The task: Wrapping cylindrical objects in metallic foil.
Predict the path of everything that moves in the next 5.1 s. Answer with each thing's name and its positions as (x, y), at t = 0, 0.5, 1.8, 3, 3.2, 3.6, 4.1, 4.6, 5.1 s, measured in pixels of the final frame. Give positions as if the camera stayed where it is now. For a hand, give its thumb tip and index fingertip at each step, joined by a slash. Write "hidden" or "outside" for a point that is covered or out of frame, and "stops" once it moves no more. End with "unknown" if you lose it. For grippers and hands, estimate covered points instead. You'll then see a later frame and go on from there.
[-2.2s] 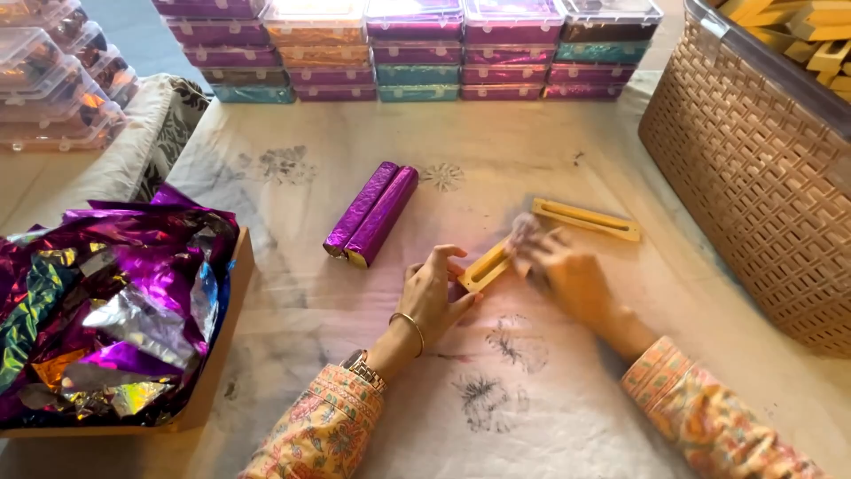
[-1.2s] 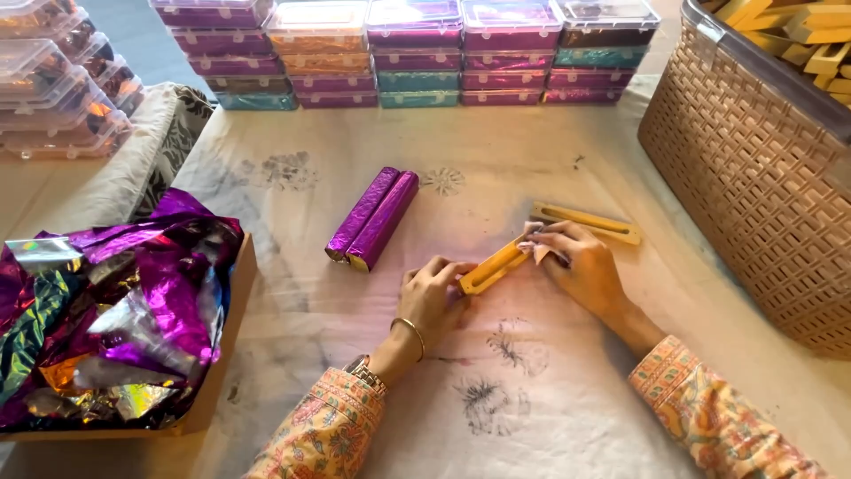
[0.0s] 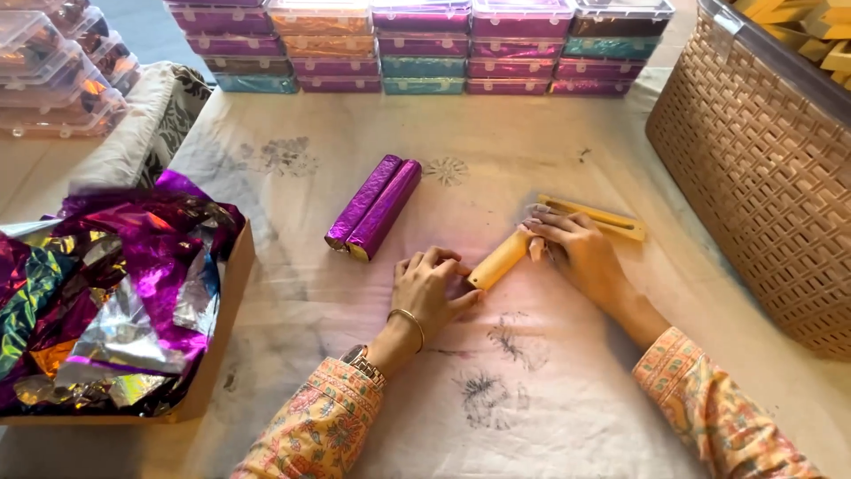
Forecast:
slotted wooden mould half: (500, 261) (502, 260) (516, 247) (502, 259) (511, 249) (504, 260) stops
small pink rag: (533, 230) (534, 227) (477, 271) (531, 224) (490, 256) (527, 226) stops
right hand: (546, 243)/(529, 221) (543, 247)/(527, 222) (495, 299)/(473, 278) (548, 242)/(530, 222) (509, 288)/(491, 270) (538, 257)/(519, 234) (533, 262)/(522, 238) (534, 259)/(520, 233) (539, 252)/(528, 231)

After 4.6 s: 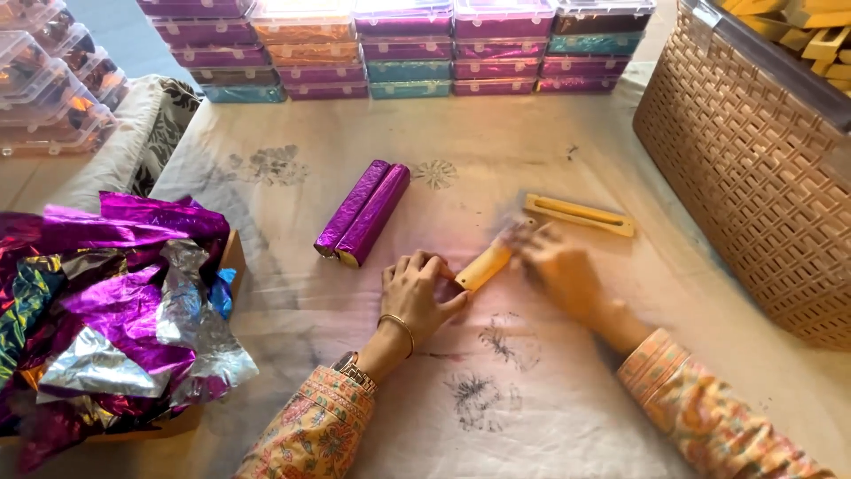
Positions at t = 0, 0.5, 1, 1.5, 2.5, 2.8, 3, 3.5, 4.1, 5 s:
slotted wooden mould half: (489, 261) (490, 261) (488, 259) (481, 260) (488, 273) (510, 259) (486, 273) (483, 273) (489, 270) (506, 271)
slotted wooden mould half: (580, 216) (580, 216) (580, 216) (580, 216) (580, 216) (580, 216) (580, 216) (580, 216) (580, 216) (556, 199)
small pink rag: (513, 228) (517, 226) (518, 223) (508, 227) (514, 243) (472, 268) (514, 248) (510, 250) (531, 244) (655, 207)
left hand: (467, 297)/(447, 276) (466, 297)/(447, 275) (463, 290)/(450, 269) (449, 276)/(448, 263) (468, 300)/(462, 259) (465, 298)/(458, 254) (467, 297)/(458, 254) (466, 297)/(459, 254) (467, 300)/(458, 257) (464, 290)/(455, 255)
right hand: (520, 259)/(505, 234) (526, 252)/(514, 231) (528, 249)/(516, 232) (525, 248)/(507, 230) (530, 262)/(523, 256) (486, 300)/(469, 280) (519, 269)/(513, 257) (521, 271)/(512, 257) (536, 261)/(529, 251) (577, 214)/(576, 201)

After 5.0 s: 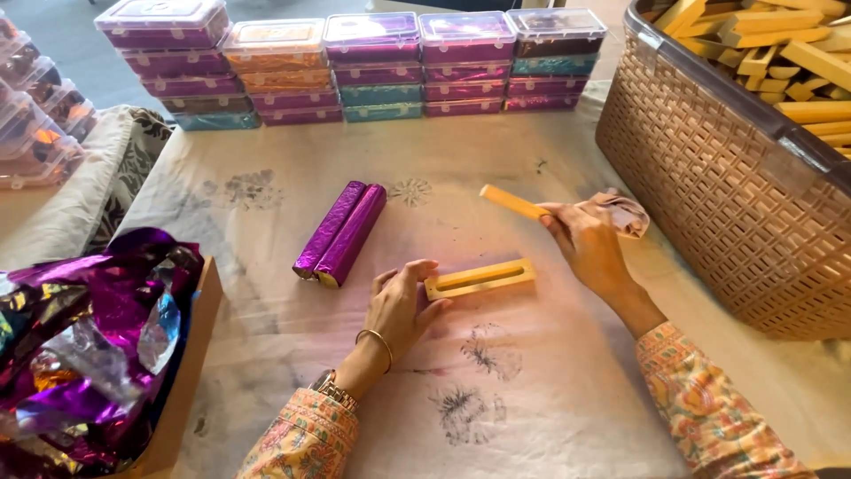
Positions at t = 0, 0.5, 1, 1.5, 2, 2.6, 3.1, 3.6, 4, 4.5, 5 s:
slotted wooden mould half: (481, 278) (460, 286) (475, 283) (476, 283) (475, 280) (474, 280) (472, 278) (474, 279) (475, 281) (473, 273) (471, 271)
slotted wooden mould half: (524, 206) (476, 268) (478, 274) (477, 274) (475, 271) (474, 270) (472, 269) (474, 267) (474, 266) (474, 283) (472, 282)
left hand: (443, 299)/(431, 265) (435, 284)/(436, 257) (439, 289)/(433, 271) (437, 291)/(431, 268) (433, 289)/(419, 252) (431, 292)/(416, 253) (423, 294)/(417, 253) (430, 293)/(422, 269) (428, 279)/(420, 270) (435, 286)/(430, 265) (432, 291)/(422, 257)
right hand: (545, 219)/(543, 207) (492, 283)/(480, 250) (510, 287)/(492, 256) (514, 289)/(499, 254) (511, 286)/(496, 250) (524, 282)/(505, 248) (520, 280)/(501, 248) (520, 275)/(508, 256) (516, 264)/(510, 253) (509, 284)/(502, 256) (512, 286)/(502, 249)

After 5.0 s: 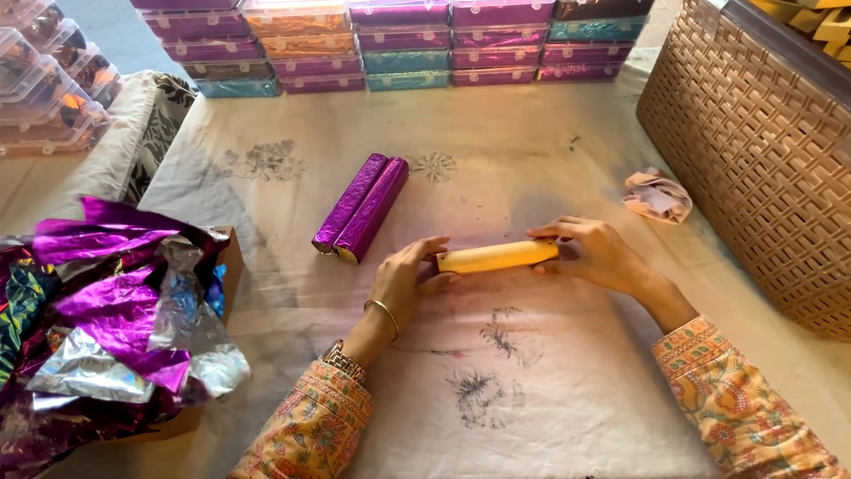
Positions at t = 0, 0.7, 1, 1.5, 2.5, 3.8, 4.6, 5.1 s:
crumpled purple foil scrap: hidden hidden hidden hidden hidden hidden (224, 312) (206, 312)
left hand: (455, 273)/(446, 237) (459, 283)/(442, 235) (455, 278)/(442, 234) (459, 273)/(437, 230) (66, 260)/(26, 279) (181, 291)/(163, 256) (116, 322)/(120, 310) (155, 321)/(148, 301)
right hand: (540, 272)/(531, 233) (542, 278)/(531, 233) (542, 276)/(531, 233) (553, 244)/(532, 212) (555, 218)/(530, 200) (261, 276)/(256, 233) (214, 275)/(203, 247) (214, 280)/(219, 265)

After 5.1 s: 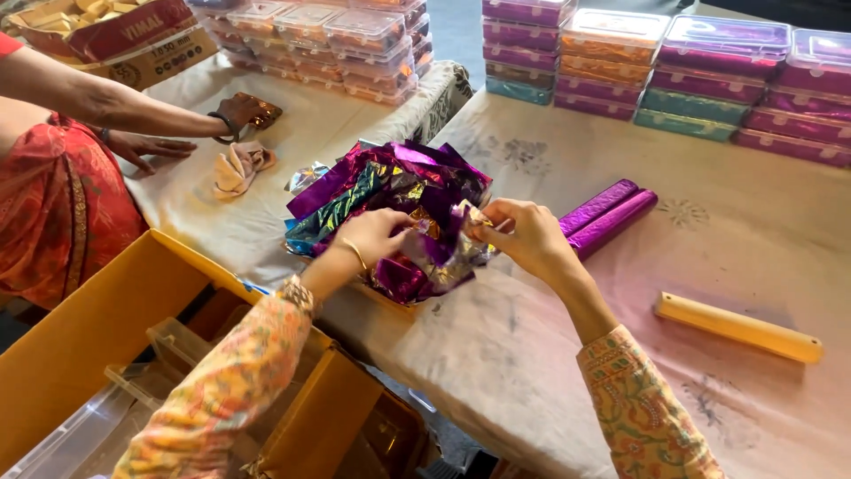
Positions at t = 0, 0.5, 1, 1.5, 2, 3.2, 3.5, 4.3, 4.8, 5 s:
crumpled purple foil scrap: (449, 253) (440, 294) (418, 270) (474, 211) (460, 262) (390, 193) (382, 264) (295, 345) (431, 300) (509, 274)
orange foil scrap: (419, 221) (419, 221) (416, 227) (512, 167) (480, 234) (537, 178) (481, 188) hidden hidden hidden
left hand: (414, 242)/(411, 226) (419, 316)/(434, 276) (404, 238)/(398, 208) (388, 213)/(387, 204) (422, 260)/(402, 223) (359, 182)/(372, 159) (353, 195)/(385, 237) (298, 325)/(291, 313) (287, 373)/(284, 361) (284, 362)/(262, 364)
right hand: (475, 232)/(479, 223) (470, 280)/(434, 264) (433, 251)/(424, 189) (501, 194)/(506, 154) (476, 242)/(471, 217) (532, 165)/(506, 153) (504, 183)/(489, 179) (402, 276)/(392, 255) (432, 246)/(423, 226) (440, 244)/(430, 223)

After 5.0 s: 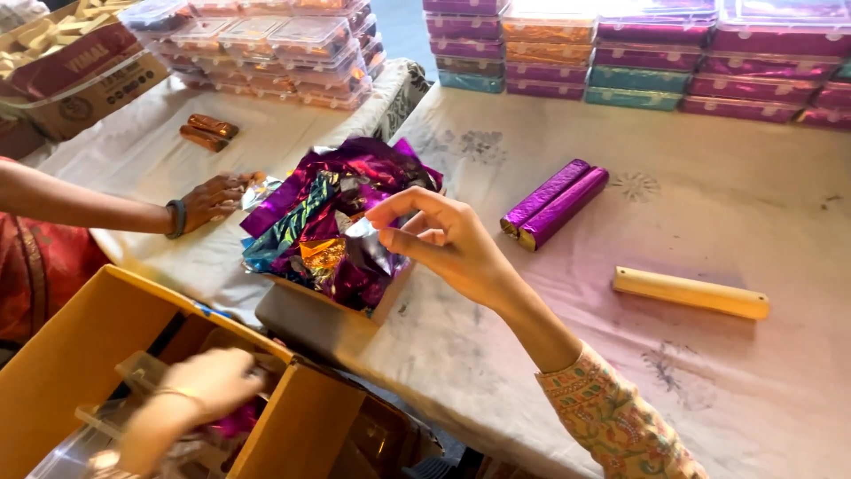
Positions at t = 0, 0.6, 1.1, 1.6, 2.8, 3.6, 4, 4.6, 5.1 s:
crumpled purple foil scrap: (456, 261) (670, 161) outside outside (743, 153) (276, 298) (264, 365) hidden hidden
purple and silver foil sheet: (237, 419) (619, 203) (716, 153) (590, 123) outside outside outside outside (763, 179)
left hand: (259, 372)/(239, 377) (637, 156)/(621, 112) (649, 147)/(649, 141) (537, 121)/(542, 111) (727, 165)/(735, 131) (274, 318)/(278, 297) (250, 378)/(252, 361) (192, 363)/(201, 359) (268, 295)/(270, 277)
right hand: (382, 239)/(372, 220) (660, 193)/(674, 143) outside outside (815, 180)/(808, 167) outside outside outside (740, 259)/(774, 182)

